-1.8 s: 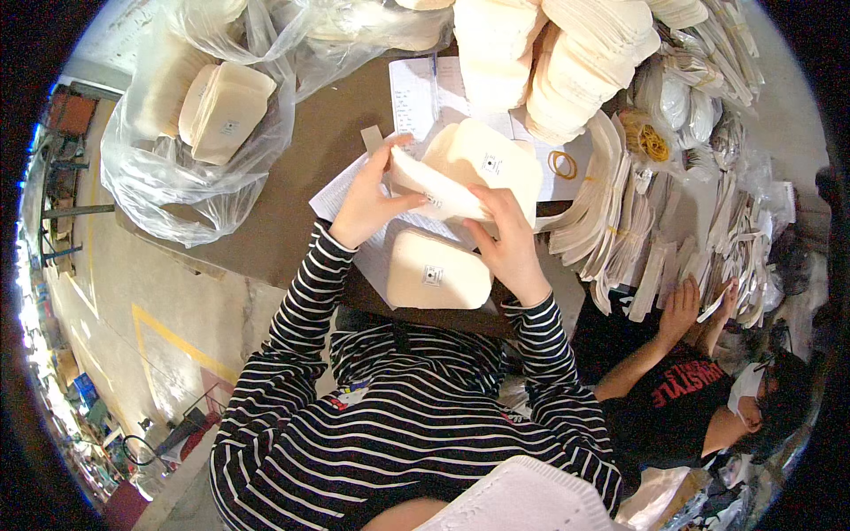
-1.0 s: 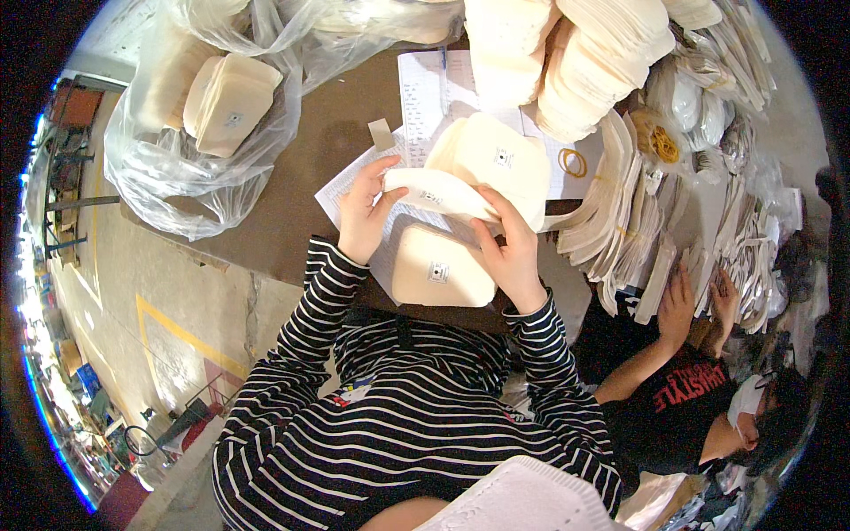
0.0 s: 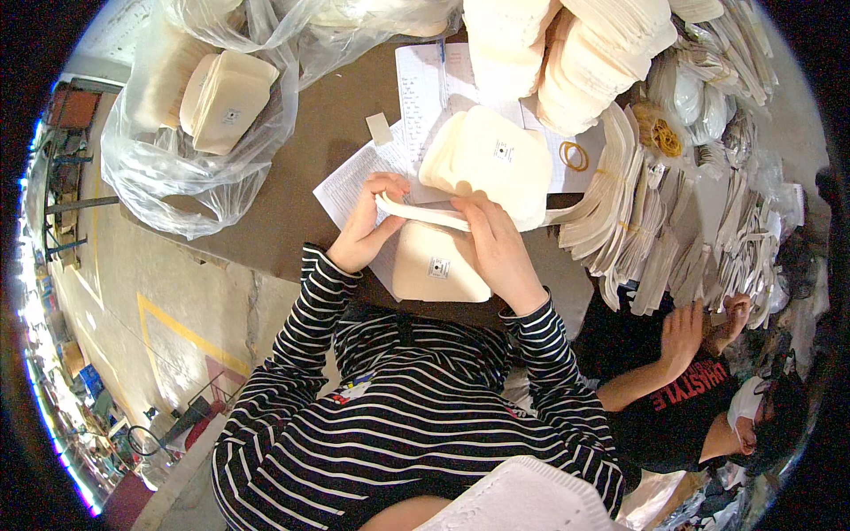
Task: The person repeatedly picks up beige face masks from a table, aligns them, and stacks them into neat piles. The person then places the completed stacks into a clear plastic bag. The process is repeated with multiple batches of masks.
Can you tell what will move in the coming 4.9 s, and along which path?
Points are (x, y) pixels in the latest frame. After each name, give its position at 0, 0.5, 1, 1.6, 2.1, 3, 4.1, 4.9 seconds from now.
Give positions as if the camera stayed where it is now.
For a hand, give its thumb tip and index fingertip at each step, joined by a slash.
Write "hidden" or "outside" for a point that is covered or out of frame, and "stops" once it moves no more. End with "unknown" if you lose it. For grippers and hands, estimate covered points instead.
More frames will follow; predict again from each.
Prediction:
small bunch of beige masks: (425, 214) (442, 278) (438, 263) hidden hidden hidden hidden hidden
small bunch of beige masks: (501, 154) (501, 154) (501, 154) (497, 156) (479, 173) (446, 193) (443, 192) (451, 193)
left hand: (400, 212)/(398, 195) (408, 264)/(400, 241) (416, 263)/(398, 212) (423, 221)/(425, 179) (448, 163)/(438, 136) (442, 210)/(454, 172) (418, 193)/(413, 177) (411, 192)/(401, 184)
right hand: (465, 234)/(457, 203) (486, 284)/(494, 261) (470, 297)/(482, 245) (518, 169)/(534, 129) (513, 190)/(522, 163) (474, 217)/(464, 176) (482, 212)/(467, 184) (484, 207)/(490, 175)

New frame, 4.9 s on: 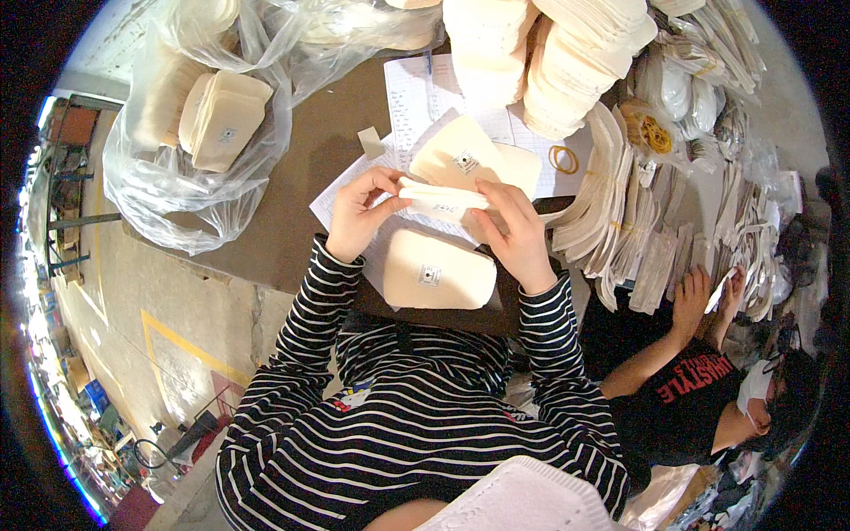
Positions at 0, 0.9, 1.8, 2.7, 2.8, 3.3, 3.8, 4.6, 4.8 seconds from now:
small bunch of beige masks: (442, 202) (439, 274) (439, 274) hidden hidden hidden hidden hidden hidden
small bunch of beige masks: (462, 157) (462, 157) (462, 157) (431, 194) stops
left hand: (404, 202)/(394, 195) (391, 264)/(394, 255) (388, 224)/(391, 205) (418, 205)/(401, 163) (415, 207)/(398, 168) (408, 200)/(401, 191) (400, 194)/(393, 165) (397, 199)/(395, 181) (400, 205)/(399, 190)
right hand: (476, 214)/(479, 182) (491, 276)/(494, 252) (514, 220)/(533, 190) (469, 228)/(470, 193) (476, 225)/(477, 192) (489, 211)/(493, 184) (489, 211)/(489, 189) (488, 213)/(490, 188) (486, 218)/(488, 194)

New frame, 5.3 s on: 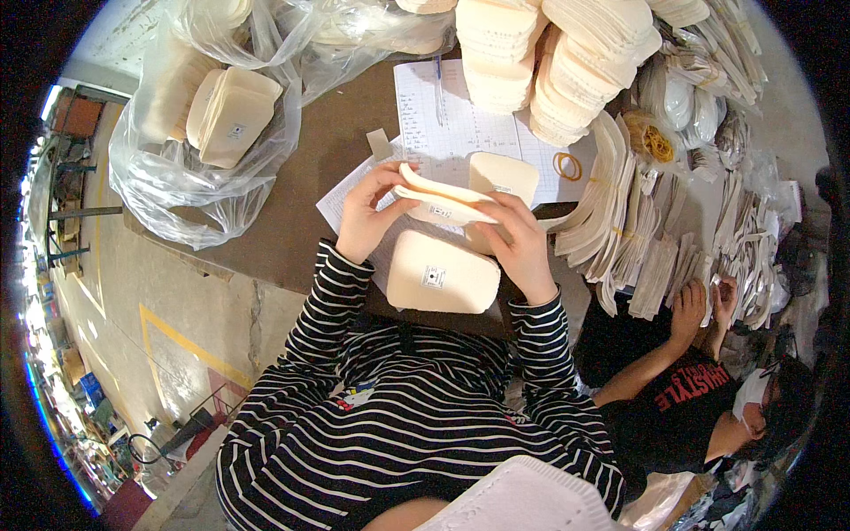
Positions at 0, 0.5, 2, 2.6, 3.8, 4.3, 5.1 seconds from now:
small bunch of beige masks: (445, 198) (444, 203) (446, 195) (441, 196) (445, 211) (444, 274) hidden
flat beige mask with label: (503, 181) (503, 181) (503, 181) (503, 181) (503, 181) (503, 181) (442, 273)
left hand: (416, 209)/(409, 185) (415, 210)/(401, 181) (412, 200)/(409, 182) (409, 198)/(405, 166) (405, 209)/(405, 192) (409, 280)/(395, 250) (408, 266)/(400, 195)
right hand: (478, 230)/(477, 207) (481, 225)/(490, 187) (487, 210)/(494, 185) (477, 220)/(476, 187) (492, 229)/(493, 204) (483, 287)/(499, 261) (500, 276)/(500, 259)

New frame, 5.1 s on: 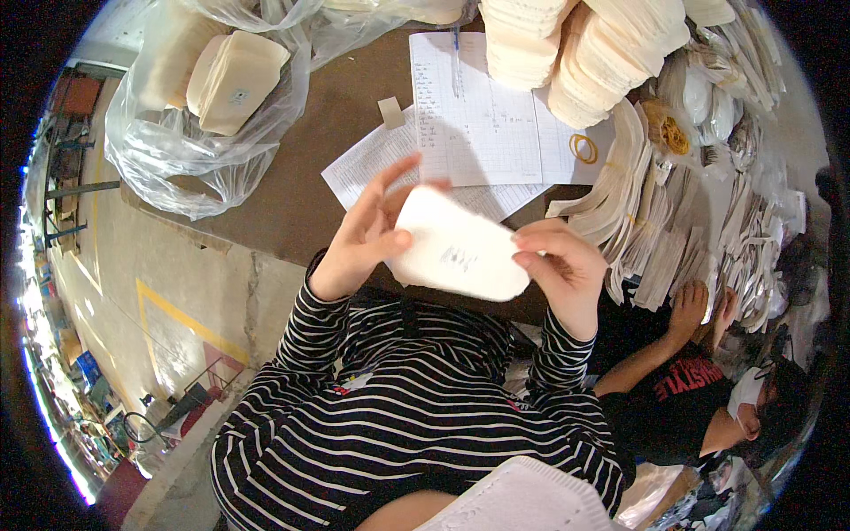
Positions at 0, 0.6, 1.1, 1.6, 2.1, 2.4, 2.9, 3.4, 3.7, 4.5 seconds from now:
fanned batch of beige masks: (243, 82) (243, 82) (242, 72) (278, 64) (475, 124) (478, 115) (478, 99) stops
small bunch of beige masks: hidden hidden hidden hidden hidden hidden (470, 149) (464, 156) stops
left hand: (420, 240)/(413, 165) (372, 185)/(356, 156) (253, 92)/(231, 82) (283, 87)/(266, 63) (425, 141)/(417, 111) (456, 141)/(450, 103) (433, 159)/(423, 134) (425, 148)/(417, 133) (437, 170)/(426, 132) (427, 170)/(431, 149)
right hand: (515, 255)/(516, 237) (526, 243)/(529, 220) (547, 231)/(549, 216) (530, 221)/(534, 197) (486, 157)/(508, 112) (488, 161)/(523, 107) (503, 169)/(515, 147) (503, 168)/(516, 149) (495, 183)/(499, 162) (491, 183)/(500, 160)

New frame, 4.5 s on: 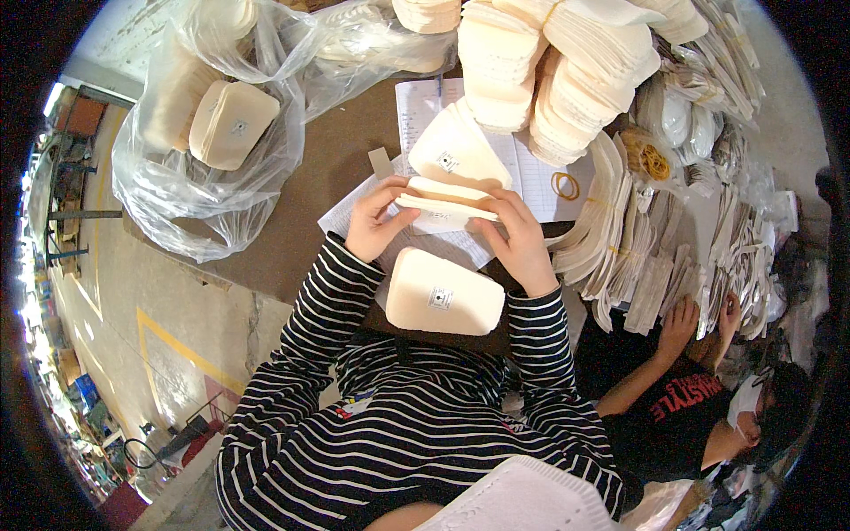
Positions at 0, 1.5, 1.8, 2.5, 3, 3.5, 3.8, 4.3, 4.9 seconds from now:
thick stack of beige masks: (444, 293) (444, 293) (443, 296) (441, 296) (437, 268) (456, 229) (443, 210) (429, 212) (428, 214)
small bunch of beige masks: (448, 204) (452, 236) (443, 290) hidden hidden hidden hidden hidden hidden
left hand: (415, 216)/(418, 196) (404, 238)/(402, 201) (406, 285)/(388, 239) (420, 323)/(414, 247) (429, 292)/(424, 217) (397, 240)/(396, 196) (409, 205)/(448, 187) (413, 199)/(447, 184) (412, 191)/(442, 168)
right hand: (476, 226)/(483, 203) (511, 249)/(512, 216) (487, 298)/(496, 266) (475, 334)/(484, 267) (452, 296)/(468, 247) (458, 265)/(503, 215) (428, 265)/(477, 202) (457, 224)/(466, 205) (469, 223)/(473, 208)

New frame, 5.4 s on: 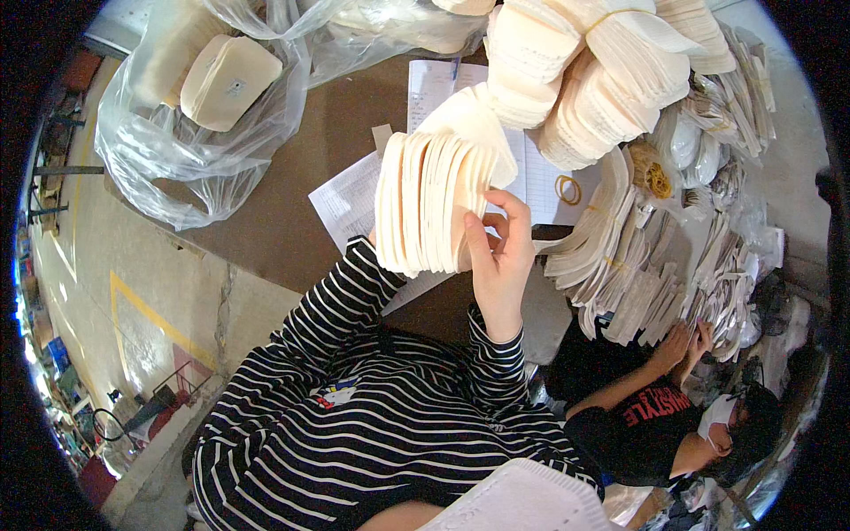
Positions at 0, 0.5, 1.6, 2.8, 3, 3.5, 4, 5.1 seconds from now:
thick stack of beige masks: (430, 203) (428, 201) (436, 204) (446, 210) (446, 206) (448, 204) (454, 202) (493, 207)
left hand: (411, 177)/(444, 149) (426, 180)/(443, 148) (418, 165)/(448, 150) (416, 169)/(462, 159) (420, 168)/(465, 160) (406, 164)/(463, 162) (408, 167)/(470, 168) (466, 223)/(469, 189)
right hand: (462, 221)/(483, 193) (466, 224)/(491, 187) (460, 226)/(469, 207) (453, 235)/(469, 215) (451, 232)/(462, 213) (457, 232)/(450, 216) (446, 231)/(455, 218) (511, 246)/(525, 235)

